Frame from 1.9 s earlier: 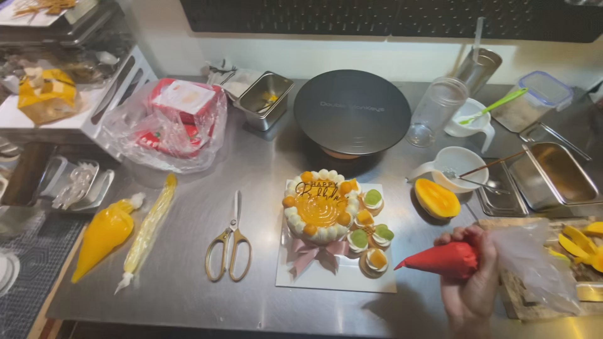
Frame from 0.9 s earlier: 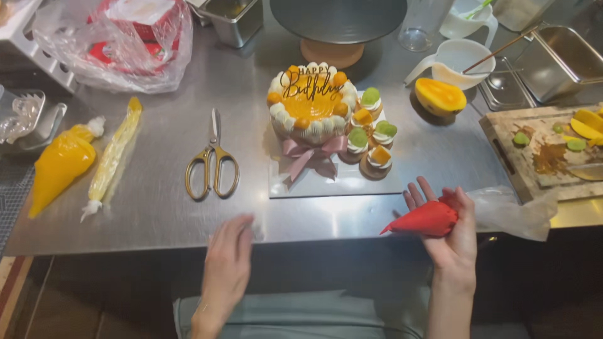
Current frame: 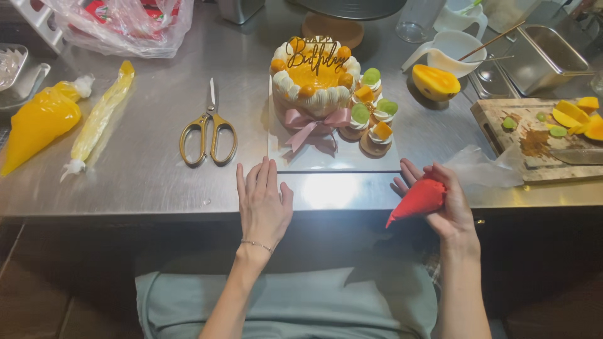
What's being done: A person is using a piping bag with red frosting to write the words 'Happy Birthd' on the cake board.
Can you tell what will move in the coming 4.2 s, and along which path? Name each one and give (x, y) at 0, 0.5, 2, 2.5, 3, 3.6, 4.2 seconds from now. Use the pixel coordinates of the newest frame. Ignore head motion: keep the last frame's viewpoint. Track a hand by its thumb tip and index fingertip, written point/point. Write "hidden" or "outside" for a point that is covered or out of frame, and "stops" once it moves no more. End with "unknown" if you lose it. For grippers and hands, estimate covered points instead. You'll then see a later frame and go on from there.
piping bag with red frosting: (424, 198) (431, 206) (432, 198) (429, 201) (433, 202) (467, 219) (456, 216)
birthday cake with cupcakes on a white board: (326, 105) (324, 119) (327, 115) stops
left hand: (285, 185)/(273, 161) (316, 187)/(307, 180) (321, 159)/(324, 164) (329, 163)/(323, 168) (373, 214)/(369, 209) (475, 159)/(476, 132) (373, 160)/(358, 143)
right hand: (432, 166)/(430, 173) (441, 174)/(436, 183) (441, 173)/(435, 186) (439, 176)/(434, 189) (441, 176)/(433, 186) (488, 191)/(484, 193) (473, 189)/(466, 191)

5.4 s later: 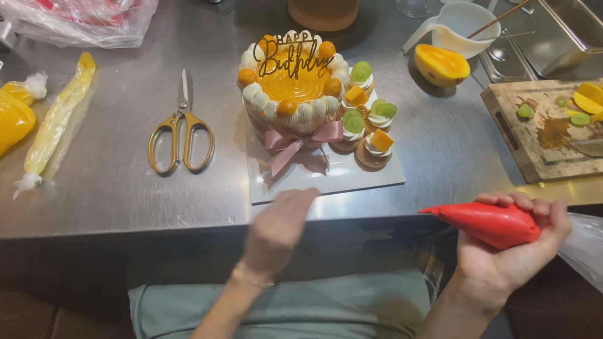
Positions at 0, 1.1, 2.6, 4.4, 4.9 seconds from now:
piping bag with red frosting: (499, 225) (444, 231) (434, 227) (382, 228) (437, 212)
birthday cake with cupcakes on a white board: (311, 113) (311, 113) (331, 109) hidden (344, 110)
left hand: (290, 198)/(302, 191) (321, 238)/(331, 236) (253, 133)/(247, 136) (324, 110)/(355, 119) (420, 243)/(433, 191)
right hand: (555, 200)/(538, 215) (515, 197)/(483, 215) (444, 197)/(437, 200) (414, 187)/(413, 122) (502, 203)/(473, 182)

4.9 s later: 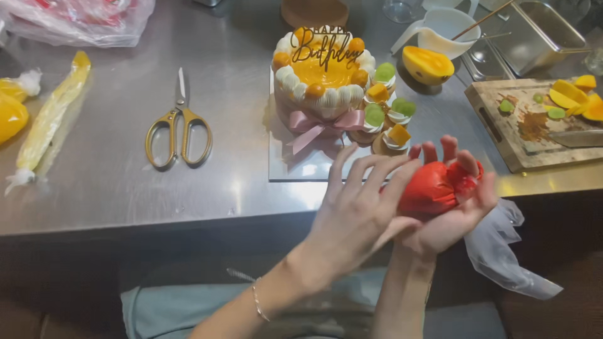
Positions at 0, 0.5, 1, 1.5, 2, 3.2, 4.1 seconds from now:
piping bag with red frosting: (429, 190) (412, 168) (412, 171) (435, 208) (437, 199) (406, 163) (353, 111)
left hand: (414, 220)/(424, 167) (358, 195)/(348, 156) (331, 180)/(330, 174) (277, 181)/(286, 180) (300, 172)/(293, 170) unknown
right hand: (487, 177)/(460, 159) (446, 144)/(439, 154) (464, 148)/(444, 162) (467, 186)/(452, 184) (467, 175)/(455, 179) (455, 132)/(435, 148) (386, 78)/(368, 93)

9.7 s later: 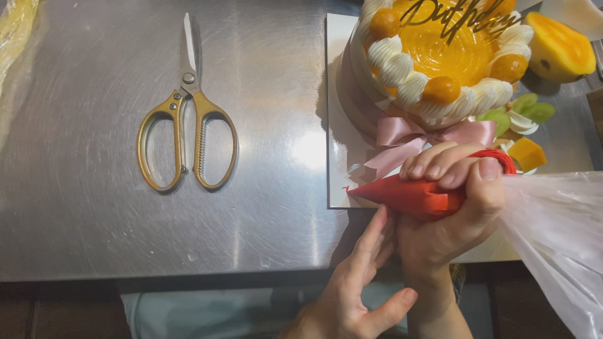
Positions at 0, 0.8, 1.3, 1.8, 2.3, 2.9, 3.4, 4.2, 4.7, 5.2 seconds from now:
right hand: (483, 168)/(450, 190) (483, 169)/(450, 192) (479, 169)/(447, 193) (476, 171)/(445, 194) (471, 172)/(441, 195) (466, 173)/(437, 196) (464, 174)/(436, 194) (470, 168)/(439, 192) (472, 169)/(442, 191) (476, 169)/(445, 191)

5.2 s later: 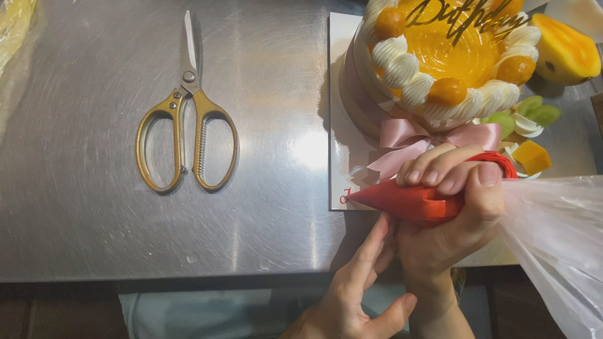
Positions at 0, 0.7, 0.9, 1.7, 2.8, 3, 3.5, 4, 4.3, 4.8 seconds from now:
piping bag with red frosting: (425, 202) (426, 205) (426, 205) (424, 204) (526, 244) (506, 233) (510, 227) (555, 288) (560, 291) (559, 221)
birthday cake with cupcakes on a white board: (450, 101) (450, 101) (450, 101) (450, 101) (450, 101) (450, 101) (450, 101) (439, 105) (446, 108) (473, 119)
left hand: (412, 300)/(384, 217) (410, 299)/(384, 221) (410, 299)/(384, 220) (409, 298)/(384, 224) (375, 265)/(365, 261) (397, 274)/(393, 266) (368, 259)/(372, 268) (442, 286)/(435, 263) (435, 280)/(420, 260) (415, 268)/(422, 257)
right hand: (482, 174)/(449, 196) (481, 177)/(450, 198) (480, 178)/(448, 200) (477, 178)/(446, 201) outside/(586, 229) outside/(568, 214) (599, 188)/(576, 210) outside outside outside

